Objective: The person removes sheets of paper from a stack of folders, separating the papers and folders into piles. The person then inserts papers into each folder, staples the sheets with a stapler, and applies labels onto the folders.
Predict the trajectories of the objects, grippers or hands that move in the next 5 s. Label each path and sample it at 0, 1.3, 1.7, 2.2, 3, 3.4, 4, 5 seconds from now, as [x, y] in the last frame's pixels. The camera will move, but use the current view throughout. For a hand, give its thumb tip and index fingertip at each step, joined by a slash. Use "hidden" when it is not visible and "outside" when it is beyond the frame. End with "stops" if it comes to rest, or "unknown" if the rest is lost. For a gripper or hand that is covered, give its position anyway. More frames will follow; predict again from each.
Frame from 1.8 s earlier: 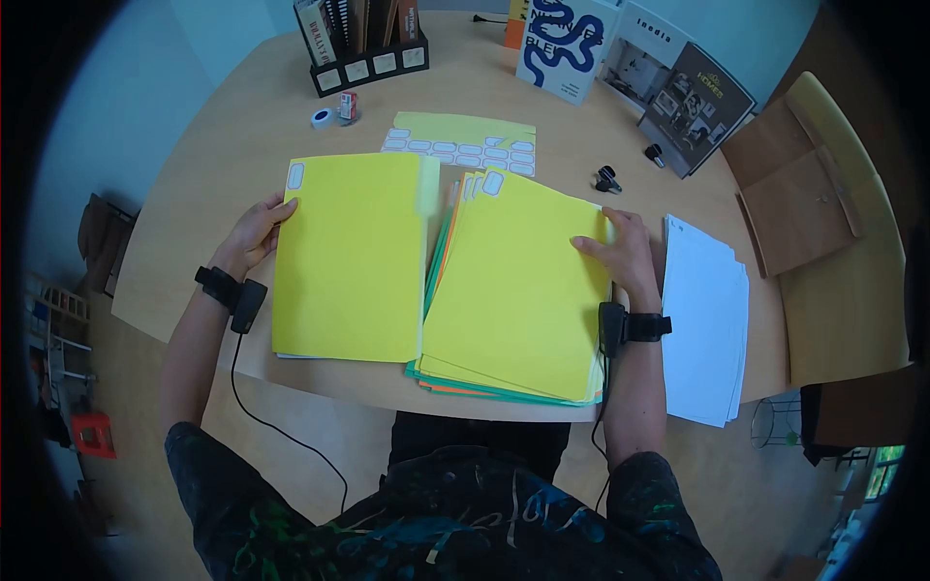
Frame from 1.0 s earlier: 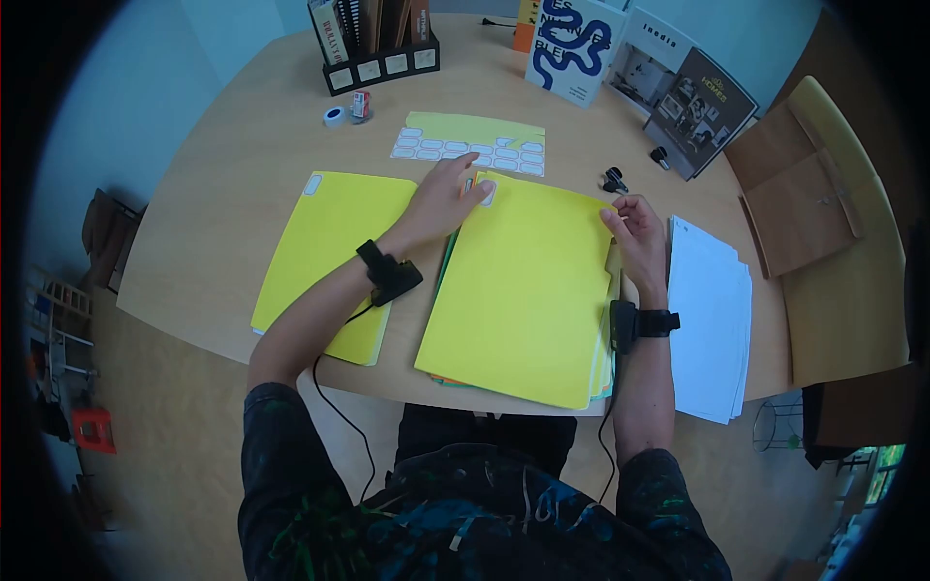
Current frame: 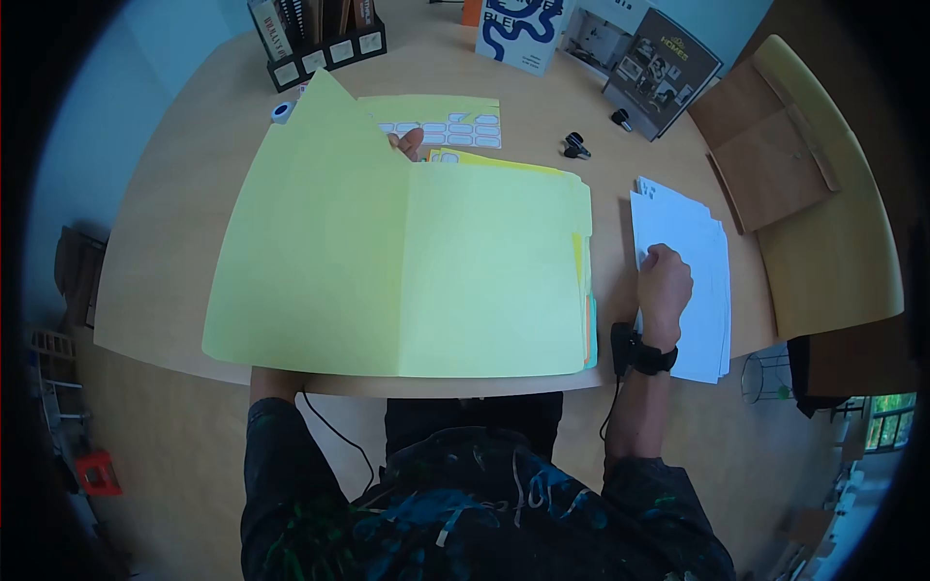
yellow file folder: [407, 264] [407, 270] [404, 267] [404, 269] [401, 266] [404, 265] [402, 264] [450, 248]
white paper sheets: [683, 279] [495, 263] [487, 263] [498, 274] [498, 274] [498, 274] [498, 274] [505, 286]
small black stapler: [575, 145] [575, 145] [575, 145] [538, 140] [462, 135] [590, 141] [589, 150] [589, 150]
left hand: [349, 168]/[365, 168] [281, 293]/[295, 279] [288, 300]/[300, 284] [294, 307]/[306, 288] [312, 304]/[318, 279] [321, 307]/[327, 279] [335, 310]/[338, 279] [415, 216]/[407, 191]
right hand: [638, 256]/[654, 255] [435, 332]/[443, 266] [416, 331]/[432, 262] [546, 160]/[558, 143] [446, 156]/[464, 136] [572, 144]/[590, 137] [493, 226]/[501, 175] [472, 290]/[472, 229]

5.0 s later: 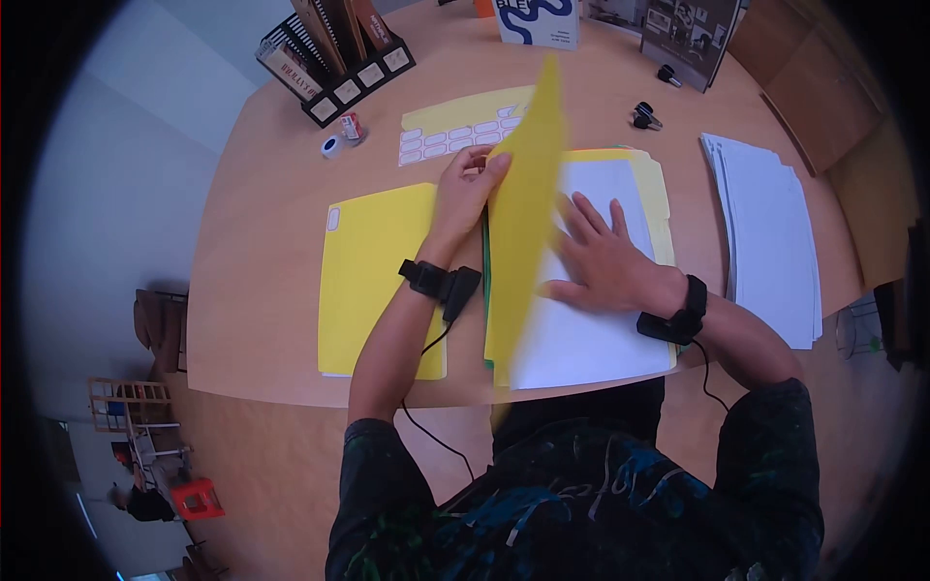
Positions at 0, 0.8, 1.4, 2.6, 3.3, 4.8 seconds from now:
yellow file folder: [526, 247] [570, 266] [566, 261] [373, 277] [367, 290] [367, 290]
left hand: [484, 222]/[472, 198] [499, 171]/[497, 162] [471, 151]/[480, 151] [306, 212]/[310, 211] [494, 201]/[482, 193] [501, 152]/[495, 142]
right hand: [555, 286]/[545, 223] [567, 104]/[574, 99] [493, 161]/[498, 141] [632, 169]/[640, 156] [653, 173]/[664, 173] [645, 165]/[654, 152]

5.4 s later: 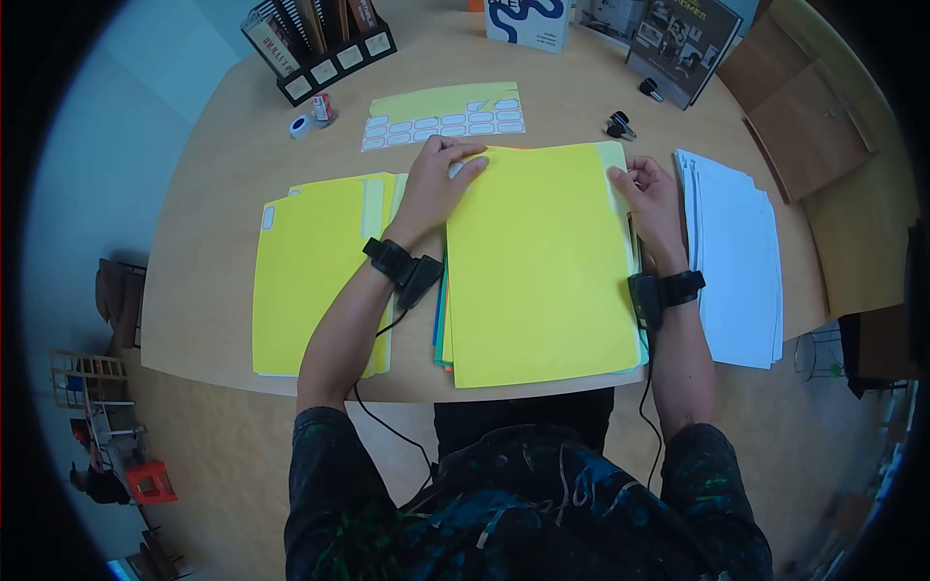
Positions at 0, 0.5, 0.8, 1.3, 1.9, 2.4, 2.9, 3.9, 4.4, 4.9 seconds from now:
white paper sheets: [734, 259] [734, 259] [734, 259] [734, 259] [734, 259] [734, 259] [734, 259] [641, 208] [580, 253] [562, 256]
right hand: [614, 169]/[617, 166] [611, 174]/[615, 174] [614, 175]/[613, 173] [612, 179]/[610, 174] [608, 186]/[608, 176] [600, 195]/[604, 170] [671, 183]/[675, 181] [614, 235]/[619, 230] [603, 304]/[579, 273] [543, 335]/[553, 275]

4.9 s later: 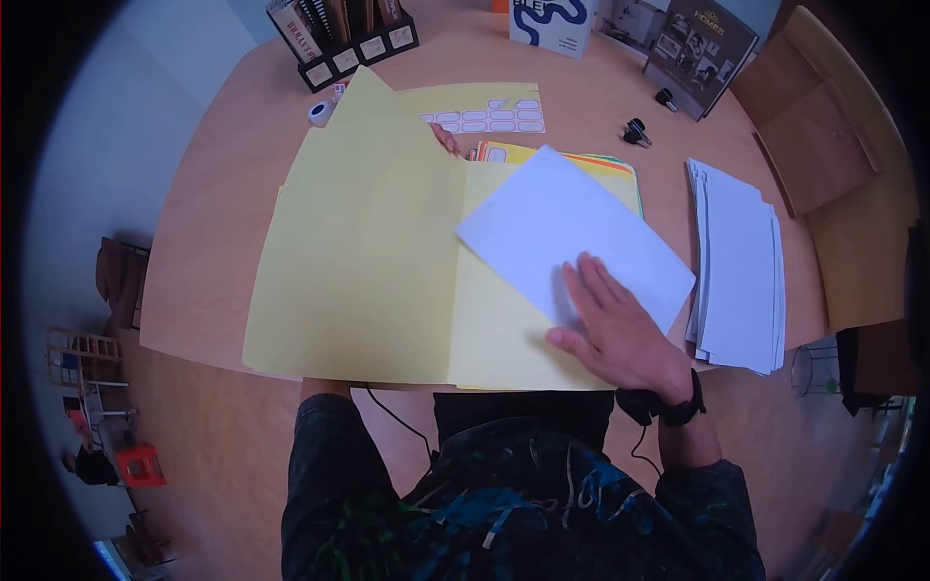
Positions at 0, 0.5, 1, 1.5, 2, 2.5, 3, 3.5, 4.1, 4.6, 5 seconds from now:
white paper sheets: [577, 254] [565, 264] [553, 279] [542, 274] [535, 274] [541, 276] [541, 276] [541, 276] [541, 276] [541, 273] hidden
small black stapler: [635, 134] [635, 134] [635, 134] [635, 134] [635, 134] [635, 128] [585, 115] [596, 117] [648, 139] stops
right hand: [560, 328]/[571, 270] [564, 328]/[559, 273] [533, 329]/[529, 271] [492, 317]/[513, 253] [481, 317]/[512, 249] [630, 133]/[649, 115] [571, 129]/[581, 109] [577, 122]/[594, 113] [636, 147]/[668, 135] [543, 287]/[547, 215] [563, 285]/[555, 234]

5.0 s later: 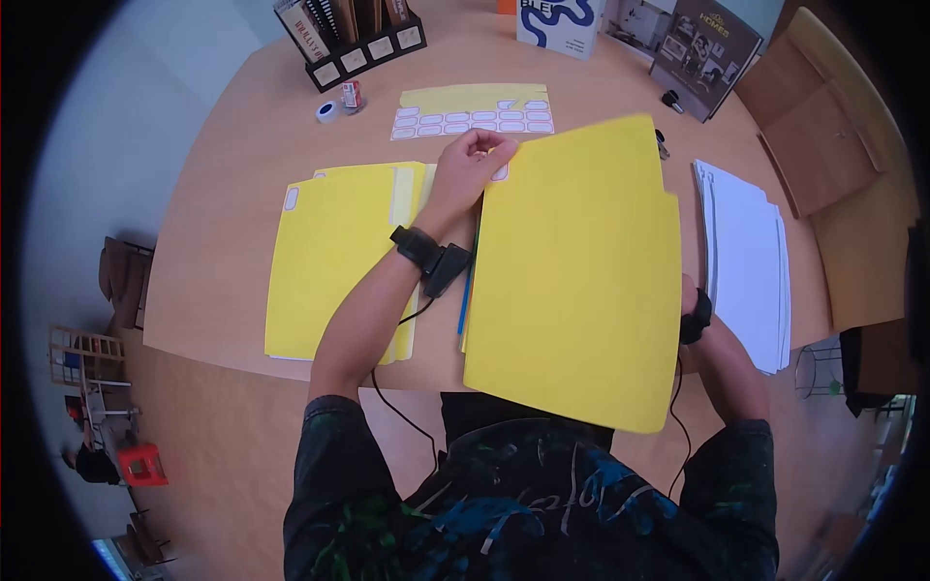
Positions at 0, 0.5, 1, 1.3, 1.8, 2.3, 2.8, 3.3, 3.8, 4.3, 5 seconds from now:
yellow file folder: [574, 273] [563, 266] [558, 262] [557, 262] [546, 257] [556, 249] [538, 233] [364, 225] [343, 257] stops
yellow file folder: hidden hidden hidden hidden hidden hidden hidden [550, 259] [550, 259] [568, 250] [572, 266]
left hand: [509, 137]/[502, 148] [502, 152]/[499, 152] [501, 151]/[500, 153] [490, 134]/[489, 137] [506, 147]/[513, 141] [501, 151]/[499, 152] [441, 131]/[444, 144] [285, 155]/[295, 169] [407, 154]/[394, 148] [506, 138]/[505, 129] [522, 160]/[524, 150]
right hand: [574, 284]/[566, 233] [623, 117]/[628, 99] [537, 121]/[542, 111] [497, 174]/[509, 148] [571, 123]/[579, 121] [641, 153]/[630, 159] [624, 173]/[621, 163] [624, 173]/[621, 166] [624, 169]/[620, 164] [629, 161]/[625, 159] [632, 167]/[634, 158]

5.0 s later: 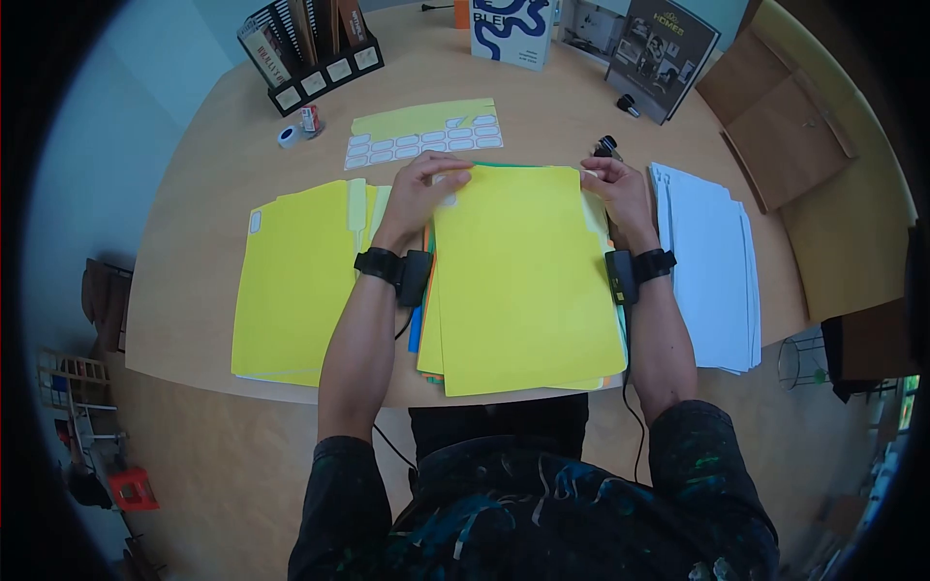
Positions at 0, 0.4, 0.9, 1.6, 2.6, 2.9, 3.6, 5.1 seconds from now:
yellow file folder: [523, 279] [526, 281] [522, 272] [445, 281] [440, 277] [439, 277] hidden [431, 282]
white paper sheets: [709, 267] [709, 267] [709, 267] [713, 273] [719, 258] [709, 260] [718, 237] [513, 289]
left hand: [465, 178]/[468, 167] [469, 183]/[469, 168] [459, 166]/[463, 165] [395, 355]/[403, 342] [376, 347]/[368, 331] [376, 348]/[368, 333] unknown
right hand: [580, 176]/[583, 167] [580, 177]/[584, 166] [578, 178]/[581, 168] [669, 231]/[687, 233] [700, 252]/[703, 253] [695, 249]/[692, 261] [724, 233]/[722, 228] [495, 371]/[503, 309]

